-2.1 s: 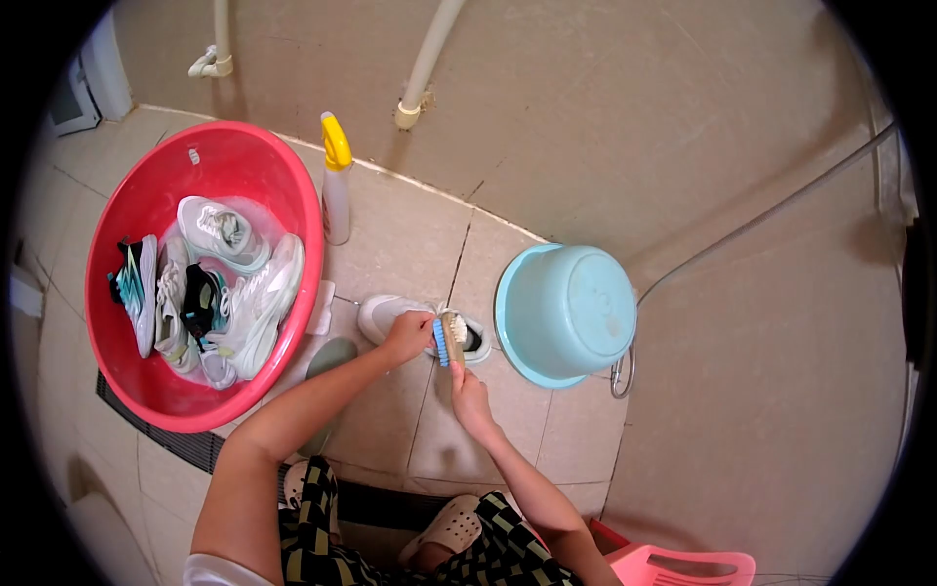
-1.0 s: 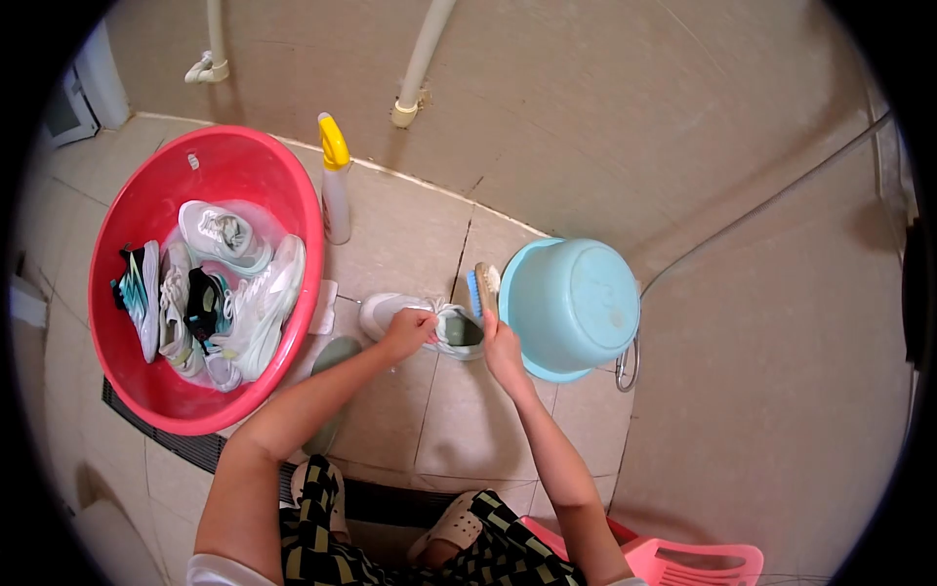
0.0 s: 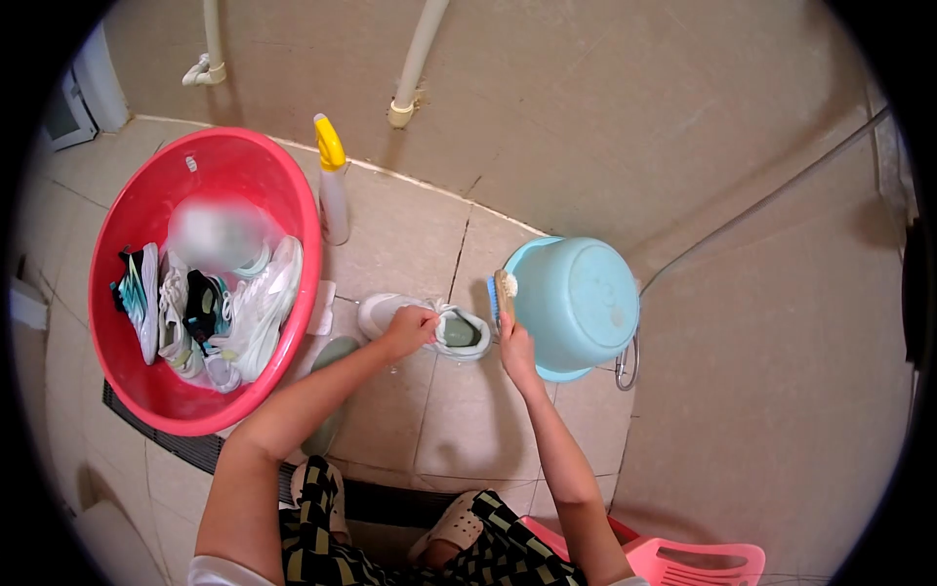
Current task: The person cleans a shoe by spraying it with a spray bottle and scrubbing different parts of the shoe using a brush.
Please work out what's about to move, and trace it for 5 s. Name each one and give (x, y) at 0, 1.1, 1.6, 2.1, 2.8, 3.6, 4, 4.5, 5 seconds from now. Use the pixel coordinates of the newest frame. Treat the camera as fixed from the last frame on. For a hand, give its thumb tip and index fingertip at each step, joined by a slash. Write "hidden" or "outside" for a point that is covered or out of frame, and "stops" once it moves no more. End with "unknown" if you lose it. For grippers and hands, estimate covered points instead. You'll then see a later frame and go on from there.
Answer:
wooden scrub brush with blue bristles: (502, 302) (472, 323) (451, 335) (438, 324) (468, 317) (437, 318) (437, 306) (453, 327) (435, 319)
left hand: (438, 320)/(439, 329) (436, 329)/(437, 328) (430, 332)/(440, 324) (431, 330)/(440, 318) (432, 327)/(443, 317) (422, 317)/(424, 324) (426, 319)/(430, 325) (422, 315)/(430, 317) (420, 316)/(425, 322)
right hand: (504, 314)/(503, 334) (482, 342)/(479, 364) (460, 357)/(468, 368) (445, 340)/(458, 356) (478, 333)/(478, 354) (443, 333)/(455, 352) (441, 323)/(459, 340) (467, 345)/(471, 361) (442, 334)/(453, 353)

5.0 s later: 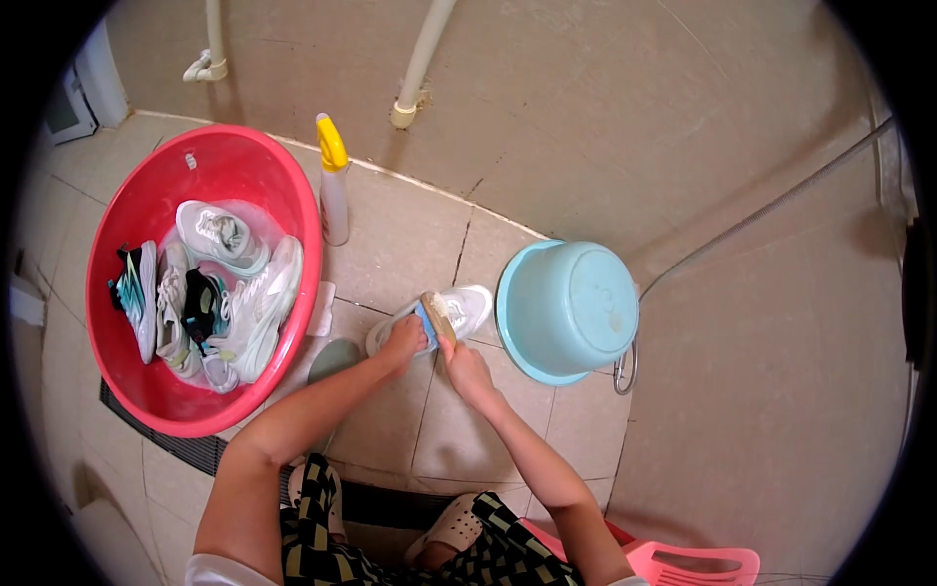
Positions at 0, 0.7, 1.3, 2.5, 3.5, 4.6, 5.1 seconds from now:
white sneaker: (433, 319) (431, 319) (433, 313) (438, 301) stops
wooden scrub brush with blue bristles: (435, 322) (452, 328) (441, 315) (442, 303) (454, 318) (475, 288) (448, 291)
left hand: (420, 318)/(425, 324) (422, 319)/(433, 320) (421, 312)/(424, 317) (424, 296)/(434, 301) (434, 290)/(436, 295) (429, 292)/(432, 298) (431, 302)/(434, 303)
right hand: (442, 338)/(453, 356) (467, 345)/(467, 364) (447, 330)/(458, 349) (448, 318)/(462, 336) (459, 334)/(464, 351) (485, 302)/(491, 323) (449, 301)/(462, 319)

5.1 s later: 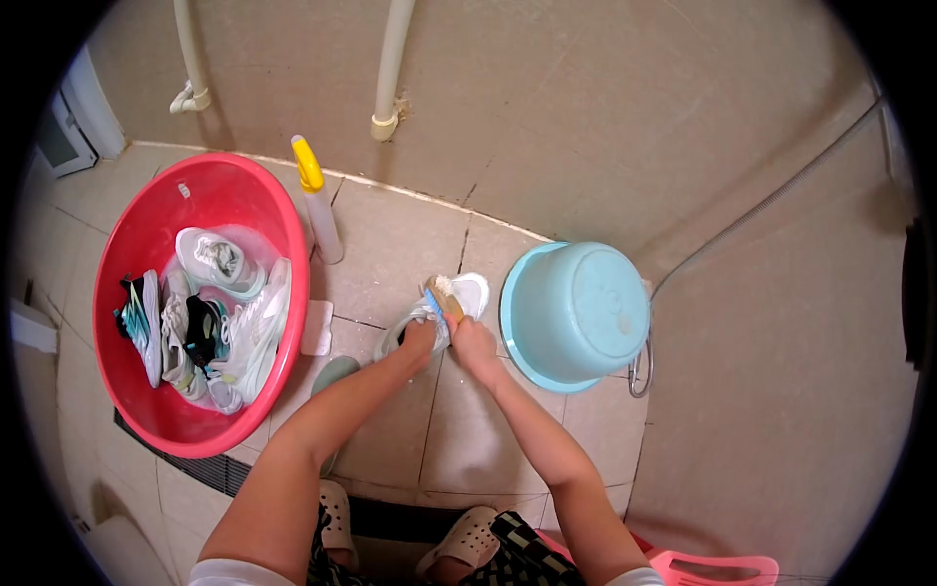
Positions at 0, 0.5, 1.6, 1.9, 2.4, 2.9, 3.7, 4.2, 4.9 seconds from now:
wooden scrub brush with blue bristles: (445, 303) (464, 288) (446, 277) (453, 321) (431, 305) (453, 283) (438, 306) (481, 283) (460, 305)
right hand: (446, 315)/(462, 331) (473, 299)/(480, 325) (450, 286)/(465, 309) (463, 336)/(480, 352) (437, 314)/(454, 330) (458, 292)/(472, 318) (442, 319)/(458, 334) (484, 296)/(497, 315) (463, 319)/(479, 334)

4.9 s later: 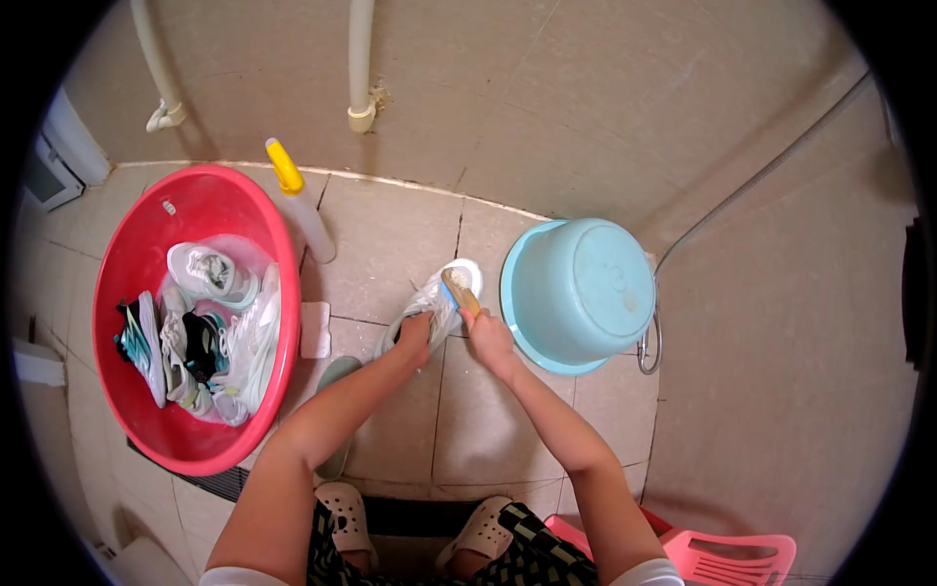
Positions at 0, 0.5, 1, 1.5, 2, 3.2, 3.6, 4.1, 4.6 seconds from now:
wooden scrub brush with blue bristles: (458, 294) (464, 250) (460, 309) (471, 289) (481, 270) (458, 299) (462, 279) (451, 343) (452, 345)
left hand: (431, 310)/(435, 309) (434, 309)/(437, 304) (430, 307)/(439, 303) (429, 305)/(440, 303) (427, 309)/(435, 305) (437, 334)/(419, 294) (441, 326)/(424, 292) (431, 326)/(422, 291) (428, 326)/(422, 296)
right hand: (462, 309)/(480, 322) (467, 260)/(478, 283) (465, 328)/(476, 341) unknown

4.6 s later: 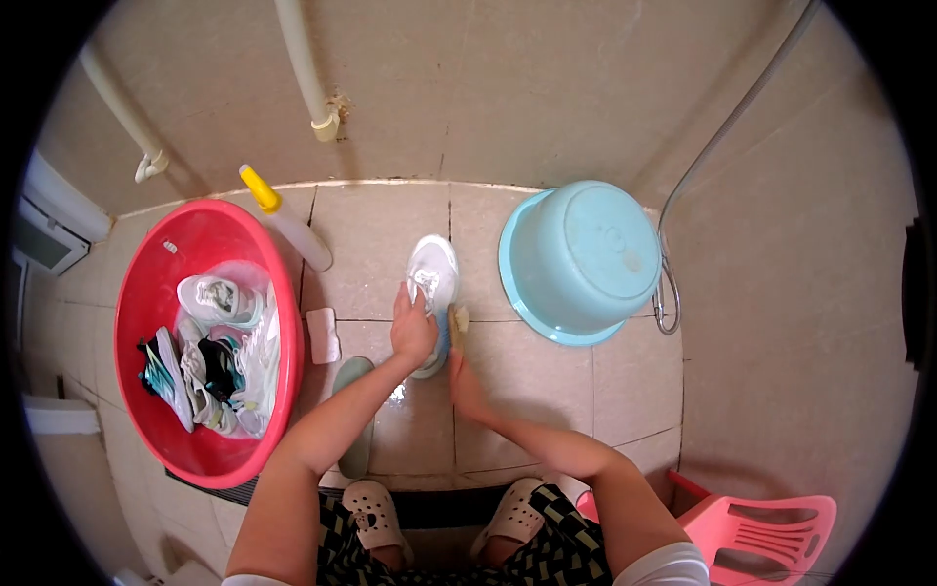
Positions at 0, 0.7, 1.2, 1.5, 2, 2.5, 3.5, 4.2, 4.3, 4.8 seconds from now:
wooden scrub brush with blue bristles: (454, 331) (459, 271) (460, 325) (462, 337) (457, 284) (458, 276) (463, 330) (451, 255) (446, 243) (455, 285)
right hand: (455, 350)/(454, 360) (459, 283)/(459, 309) (463, 340)/(467, 359) (468, 355)/(468, 376) (459, 303)/(467, 320) (458, 293)/(466, 310) (468, 350)/(471, 366) (451, 277)/(466, 288) (446, 263)/(459, 275) (458, 305)/(471, 316)

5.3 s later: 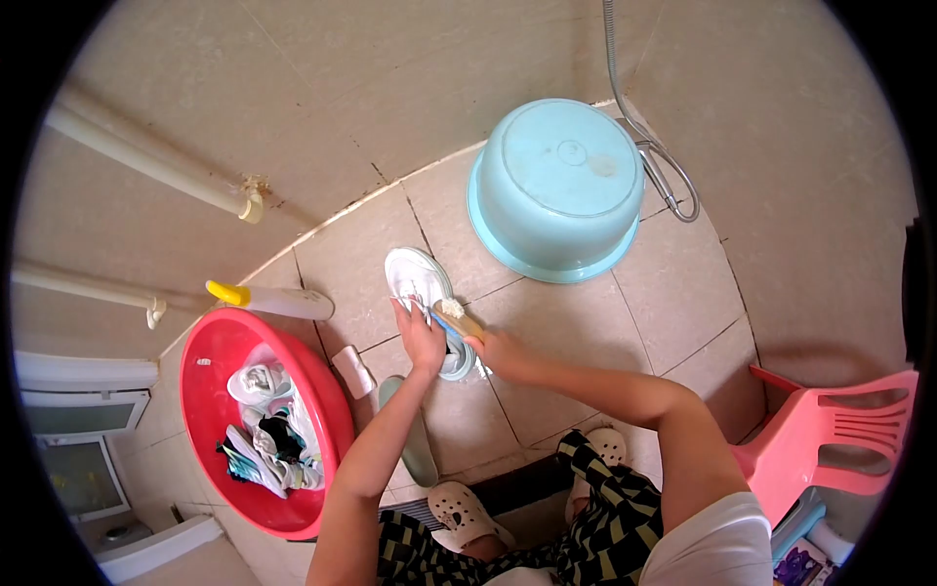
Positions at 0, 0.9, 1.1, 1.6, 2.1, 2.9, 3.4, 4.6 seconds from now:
white sneaker: (429, 309) (430, 307) (430, 308) (428, 308) (429, 310) (393, 329) (399, 325) (404, 322)
wooden scrub brush with blue bristles: (458, 321) (445, 284) (435, 265) (461, 315) (469, 347) (439, 377) (431, 347) (433, 337)
left hand: (430, 316)/(411, 297) (431, 311)/(414, 295) (429, 311)/(414, 295) (424, 309)/(410, 297) (414, 313)/(407, 304) (393, 368)/(380, 361) (401, 357)/(399, 366) (409, 352)/(408, 364)
right hand: (468, 336)/(485, 349) (451, 301)/(471, 307) (441, 282)/(462, 292) (469, 332)/(485, 349) (481, 363)/(493, 376) (456, 393)/(479, 388) (445, 369)/(466, 359) (449, 357)/(472, 353)

